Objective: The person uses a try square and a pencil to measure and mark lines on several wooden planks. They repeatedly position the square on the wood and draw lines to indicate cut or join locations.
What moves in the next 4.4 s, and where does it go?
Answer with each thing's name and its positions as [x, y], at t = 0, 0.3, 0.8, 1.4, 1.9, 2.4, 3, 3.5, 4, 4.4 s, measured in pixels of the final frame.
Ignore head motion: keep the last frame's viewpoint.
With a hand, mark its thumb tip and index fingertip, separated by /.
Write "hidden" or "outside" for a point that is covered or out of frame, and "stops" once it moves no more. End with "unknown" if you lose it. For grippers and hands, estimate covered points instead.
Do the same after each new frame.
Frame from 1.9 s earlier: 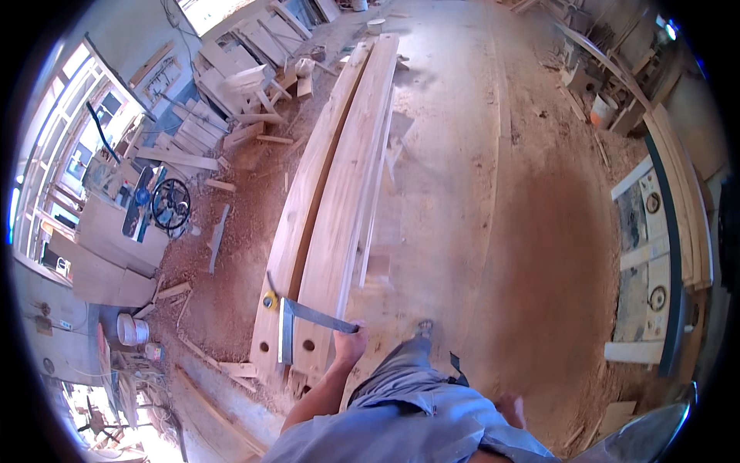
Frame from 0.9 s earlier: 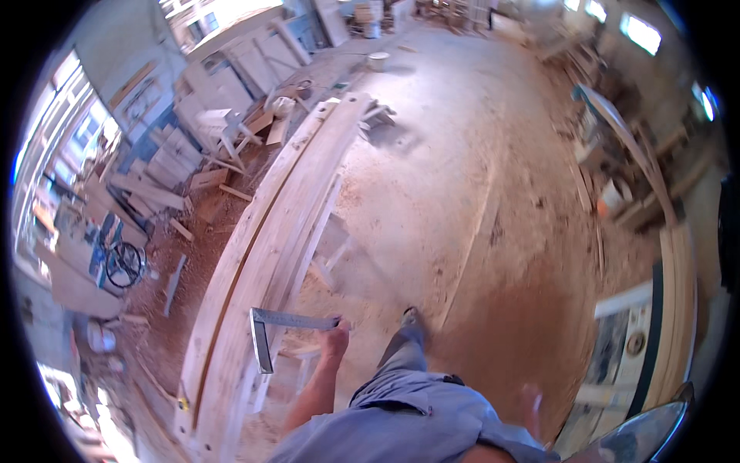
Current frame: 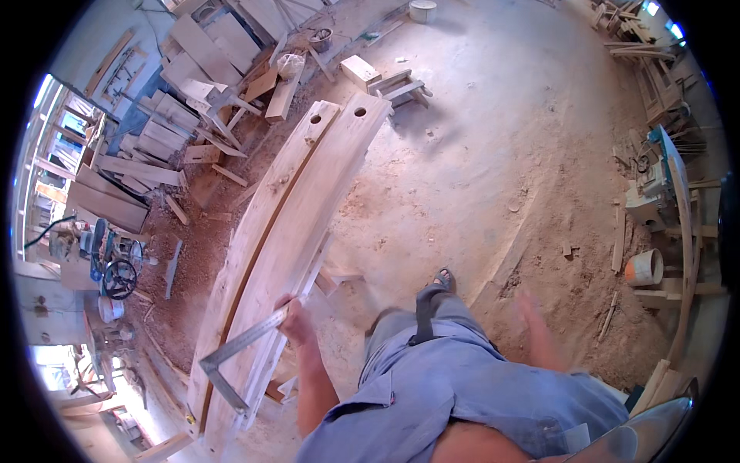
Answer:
metal try square: [235, 346] [241, 311] [225, 194] [263, 152] [284, 138] [268, 146] [291, 118] [290, 105] [292, 99] [294, 99]
left hand: [294, 300]/[288, 295] [294, 265]/[286, 261] [274, 162]/[272, 159] [295, 136]/[289, 139] [314, 125]/[307, 126] [294, 133]/[291, 133] [322, 118]/[315, 118] [317, 119]/[310, 117] stops
right hand: [514, 293]/[518, 296] [451, 151]/[448, 151] [403, 104]/[405, 105] [337, 104]/[335, 107] [353, 107]/[353, 112] [363, 111]/[365, 117] [365, 119]/[367, 121] [356, 97]/[354, 104] [347, 100]/[343, 106] [346, 104]/[341, 111]

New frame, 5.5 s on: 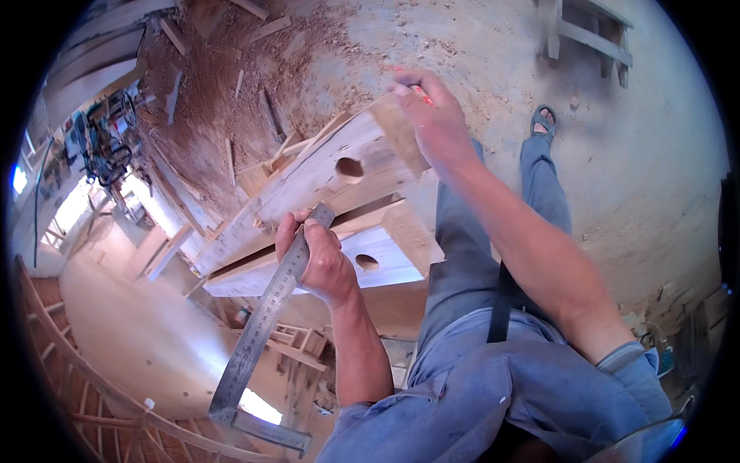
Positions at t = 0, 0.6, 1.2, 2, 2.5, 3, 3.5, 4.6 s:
metal try square: [259, 328] [246, 328] [254, 318] [254, 322] [250, 310] [280, 275] [276, 258] [292, 249]
red carpenter pencil: [420, 91] [359, 120] [349, 175] [423, 158] [399, 174] [455, 178] [461, 179] [412, 166]
long wooden plank with round holes: [264, 218] [253, 228] [248, 232] [242, 240] stops
left hand: [310, 225]/[289, 210] [269, 253]/[262, 245] [274, 256]/[260, 249] [283, 253]/[267, 244] [283, 244]/[263, 233] [357, 187]/[342, 175] [353, 174]/[337, 164] [349, 175]/[320, 167]
right hand: [402, 87]/[400, 82] [343, 147]/[353, 123] [337, 198]/[344, 175] [400, 180]/[402, 168] [363, 206]/[384, 173] [432, 203]/[442, 172] [465, 187]/[445, 179] [412, 161]/[398, 163]

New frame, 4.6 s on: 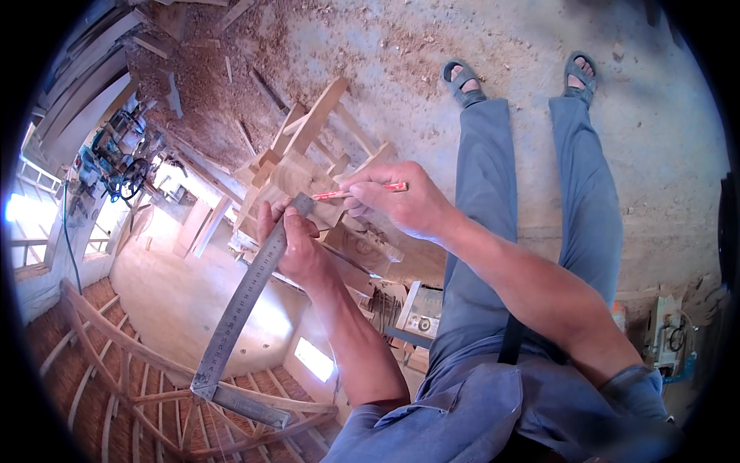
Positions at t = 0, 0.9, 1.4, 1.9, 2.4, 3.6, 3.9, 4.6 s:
metal try square: [239, 307] [263, 393] [263, 353] [256, 357] [255, 303] [253, 316] [255, 308] [258, 298]
red carpenter pencil: [358, 191] [274, 283] [294, 289] [329, 284] [427, 243] [370, 206] [418, 203] [488, 177]
long wooden plank with round holes: hidden [264, 285] [282, 273] [276, 273] [276, 273] hidden hidden hidden
left hand: [289, 210]/[263, 202] [270, 334]/[246, 325] [263, 331]/[247, 325] [269, 298]/[247, 287] [297, 205]/[273, 194] [303, 216]/[275, 206] [304, 221]/[276, 212] [288, 225]/[283, 219]
right hand: [353, 188]/[341, 187] [300, 323]/[284, 308] [304, 310]/[293, 302] [349, 313]/[328, 306] [421, 267]/[418, 249] [370, 210]/[358, 201] [420, 209]/[405, 197] [496, 171]/[487, 174]

